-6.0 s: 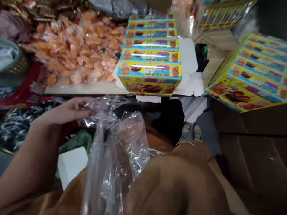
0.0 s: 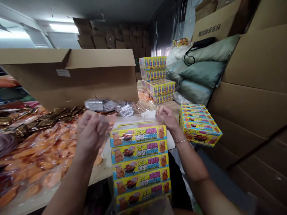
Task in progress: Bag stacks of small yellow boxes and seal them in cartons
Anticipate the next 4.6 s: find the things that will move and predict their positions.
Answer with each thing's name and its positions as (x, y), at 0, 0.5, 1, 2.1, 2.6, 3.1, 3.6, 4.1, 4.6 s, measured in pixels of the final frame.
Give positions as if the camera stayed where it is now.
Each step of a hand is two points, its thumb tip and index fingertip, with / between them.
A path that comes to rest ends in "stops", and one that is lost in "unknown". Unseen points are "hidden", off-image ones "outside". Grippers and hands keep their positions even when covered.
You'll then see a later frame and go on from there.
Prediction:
display pack of small yellow boxes: (140, 167) (137, 150) (136, 122) (140, 132) stops
clear plastic bag: (137, 155) (133, 131) (138, 122) (141, 133) stops
clear plastic bag: hidden outside outside outside outside outside outside (139, 210) (144, 200)
right hand: (157, 110)/(162, 114) (147, 59)/(156, 71) (161, 111)/(168, 115) (189, 156)/(186, 156) unknown

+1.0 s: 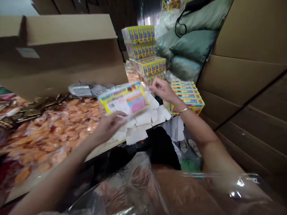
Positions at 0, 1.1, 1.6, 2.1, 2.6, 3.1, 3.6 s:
display pack of small yellow boxes: (125, 100) (131, 110) stops
clear plastic bag: (126, 100) (132, 111) stops
clear plastic bag: (139, 191) (139, 191) (139, 191) (139, 191) outside (139, 169) (140, 160)
left hand: (125, 118)/(123, 115) (174, 125)/(172, 128) (175, 125)/(178, 123) (157, 165)/(155, 161) (112, 196)/(119, 171) (149, 174)/(148, 172) (141, 166)/(142, 166)
right hand: (147, 86)/(154, 90) (176, 125)/(174, 126) unknown

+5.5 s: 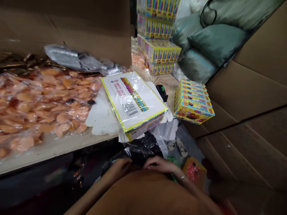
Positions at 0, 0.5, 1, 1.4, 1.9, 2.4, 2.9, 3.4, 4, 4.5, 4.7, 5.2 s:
display pack of small yellow boxes: (134, 103) (130, 102) (126, 100) (125, 102) (126, 99) stops
clear plastic bag: (134, 104) (131, 104) (126, 103) (125, 104) (125, 101) stops
clear plastic bag: (137, 152) (117, 163) stops
left hand: (129, 162)/(130, 164) (128, 150)/(131, 152) (126, 147)/(129, 139) (114, 132)/(119, 132) (119, 123)/(123, 123) (120, 117)/(121, 116) (121, 116)/(121, 119) (119, 117)/(119, 119) (135, 112)/(131, 115) (138, 113)/(133, 111) (139, 112)/(140, 107) (147, 114)/(147, 111)
right hand: (147, 169)/(145, 173) (130, 121)/(127, 117) (120, 117)/(118, 117) (121, 125)/(122, 126) (122, 130)/(126, 124) (125, 116)/(126, 119) (144, 127)/(142, 131) (143, 111)/(144, 114) (139, 113)/(143, 115) (148, 116)/(150, 108) (150, 124)/(150, 125) (152, 112)/(149, 113)

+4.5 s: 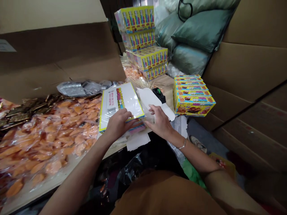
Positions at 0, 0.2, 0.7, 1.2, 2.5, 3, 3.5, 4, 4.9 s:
display pack of small yellow boxes: (121, 109) (121, 110) (120, 110) (120, 108) (118, 110) (119, 108) (118, 107) (122, 106) (126, 104)
clear plastic bag: (122, 110) (122, 111) (121, 110) (121, 109) (118, 112) (119, 109) (118, 107) (122, 106) (126, 104)
left hand: (136, 119)/(131, 119) (137, 119)/(137, 114) (144, 118)/(144, 116) (143, 119)/(140, 94) (95, 133)/(99, 135) (104, 128)/(106, 130) (115, 123)/(112, 123) (114, 132)/(113, 132) unknown
right hand: (145, 121)/(145, 113) (149, 127)/(149, 128) (148, 116)/(146, 117) (135, 109)/(135, 102) (111, 129)/(114, 127) (109, 133)/(114, 125) (116, 124)/(119, 121) (115, 125)/(116, 123) (151, 97)/(150, 106)

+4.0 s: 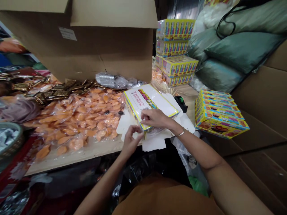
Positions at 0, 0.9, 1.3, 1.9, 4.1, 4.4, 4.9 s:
display pack of small yellow boxes: (150, 106) (152, 105) (152, 111) (150, 115) (182, 50) stops
display pack of small yellow boxes: (220, 115) (220, 115) (220, 115) (220, 115) (218, 109) (228, 116) (156, 117)
clear plastic bag: (150, 106) (152, 105) (152, 111) (150, 115) (182, 50) stops
right hand: (142, 122)/(144, 120) (181, 105)/(175, 113) (181, 117)/(168, 121) (112, 143)/(116, 118) (239, 99)/(238, 104) (248, 122)/(239, 123) (175, 109)/(165, 112)

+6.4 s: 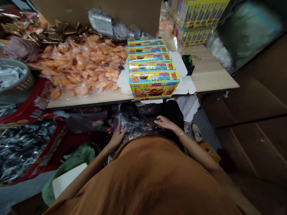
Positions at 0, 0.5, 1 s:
clear plastic bag: (134, 127) (124, 134) (136, 125)
left hand: (128, 127)/(122, 121) (131, 118)/(141, 106) (129, 102)/(125, 104)
right hand: (153, 122)/(154, 124) (141, 133)/(130, 128) (167, 98)/(169, 87)

